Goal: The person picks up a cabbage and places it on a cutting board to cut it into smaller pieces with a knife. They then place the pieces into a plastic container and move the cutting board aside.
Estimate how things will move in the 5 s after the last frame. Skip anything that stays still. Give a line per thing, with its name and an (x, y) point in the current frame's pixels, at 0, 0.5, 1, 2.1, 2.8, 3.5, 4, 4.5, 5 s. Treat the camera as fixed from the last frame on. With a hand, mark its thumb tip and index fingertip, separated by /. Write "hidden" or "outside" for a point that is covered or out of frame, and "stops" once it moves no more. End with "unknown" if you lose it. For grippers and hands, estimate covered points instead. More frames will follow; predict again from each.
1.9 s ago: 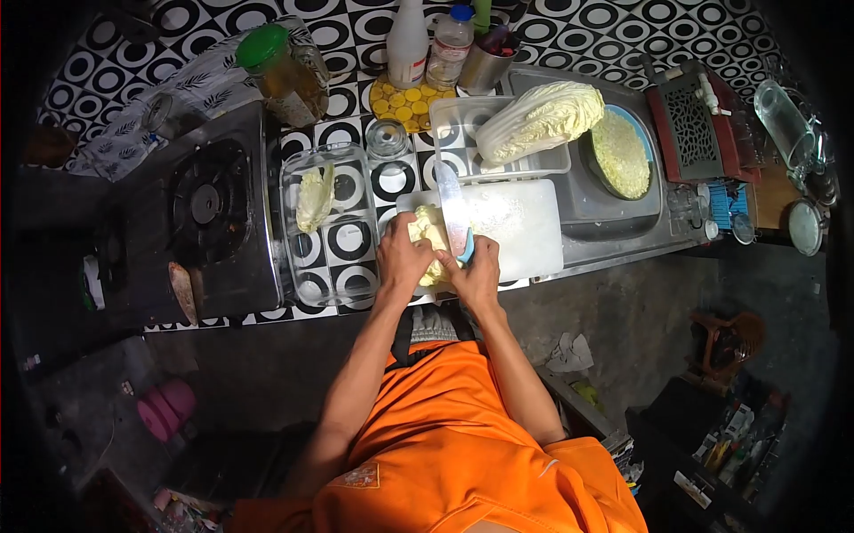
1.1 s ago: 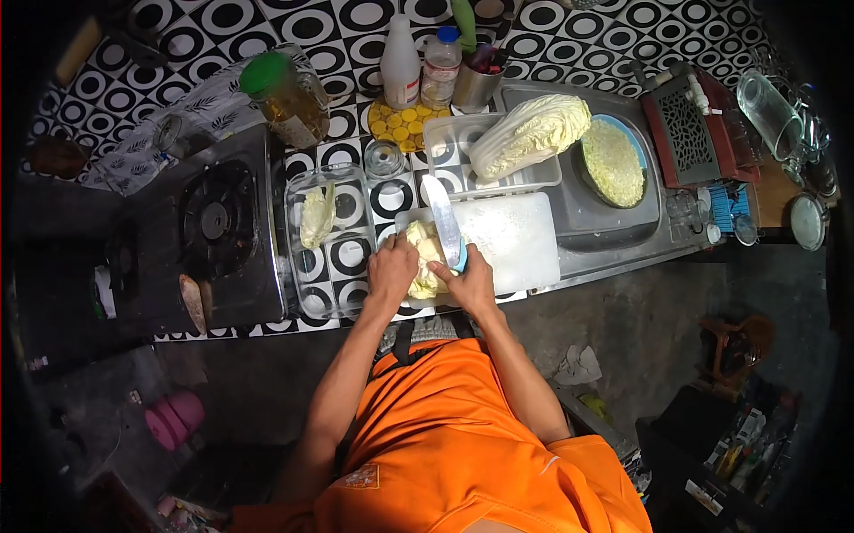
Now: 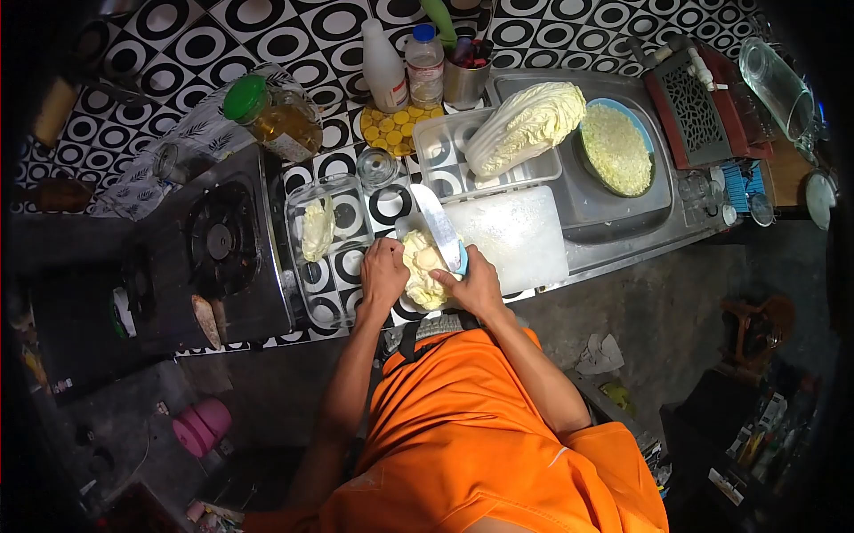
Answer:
knife with blue handle: (440, 229) (448, 228) (449, 231) (457, 234) (459, 223) (454, 234) (478, 209) (451, 260) (442, 273)
small napa cabbage head: (424, 269) (427, 267) (427, 267) (426, 277) (441, 263) (446, 261) (446, 258) (443, 286) (444, 298)
large cabbage leaf: hidden hidden hidden hidden hidden hidden hidden (405, 219) (308, 222)
left hand: (398, 248)/(395, 247) (412, 253)/(398, 245) (414, 267)/(396, 254) (424, 283)/(403, 258) (434, 278)/(441, 246) (431, 260)/(434, 232) (427, 261)/(434, 229) (384, 221)/(373, 211) (299, 246)/(297, 247)
right hand: (431, 274)/(462, 263) (436, 274)/(466, 262) (437, 275)/(467, 266) (464, 282)/(479, 253) (468, 266)/(485, 245) (479, 261)/(485, 245) (490, 242)/(500, 228) (455, 301)/(482, 267) (447, 317)/(468, 281)

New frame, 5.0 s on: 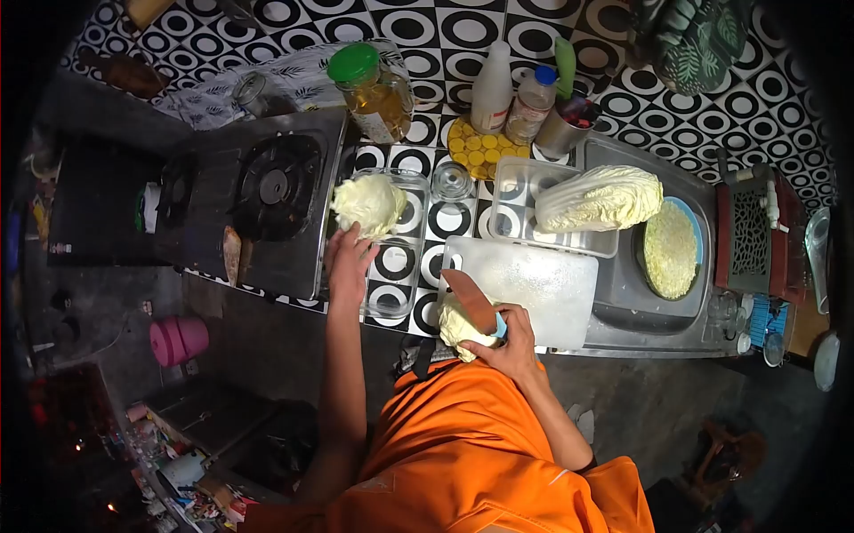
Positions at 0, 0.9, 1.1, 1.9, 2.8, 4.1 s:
knife with blue handle: (475, 304) (515, 276) (528, 286) (558, 292) (570, 338) (569, 335)
small napa cabbage head: (464, 324) (467, 309) (467, 285) (524, 195) (519, 202) (519, 202)
large cabbage leaf: (368, 205) (396, 213) stops
white plastic cutting board: (520, 292) (520, 292) (520, 292) (520, 292) (502, 292) (504, 287)
left hand: (353, 226)/(349, 224) (461, 302)/(466, 295) (466, 287)/(449, 260) (539, 217)/(520, 175) (438, 339)/(433, 318) (425, 331)/(430, 316)
right hand: (464, 345)/(495, 320) (498, 321)/(518, 309) (511, 325)/(528, 317) (546, 327)/(557, 330) (544, 348)/(550, 340) (557, 346)/(569, 336)

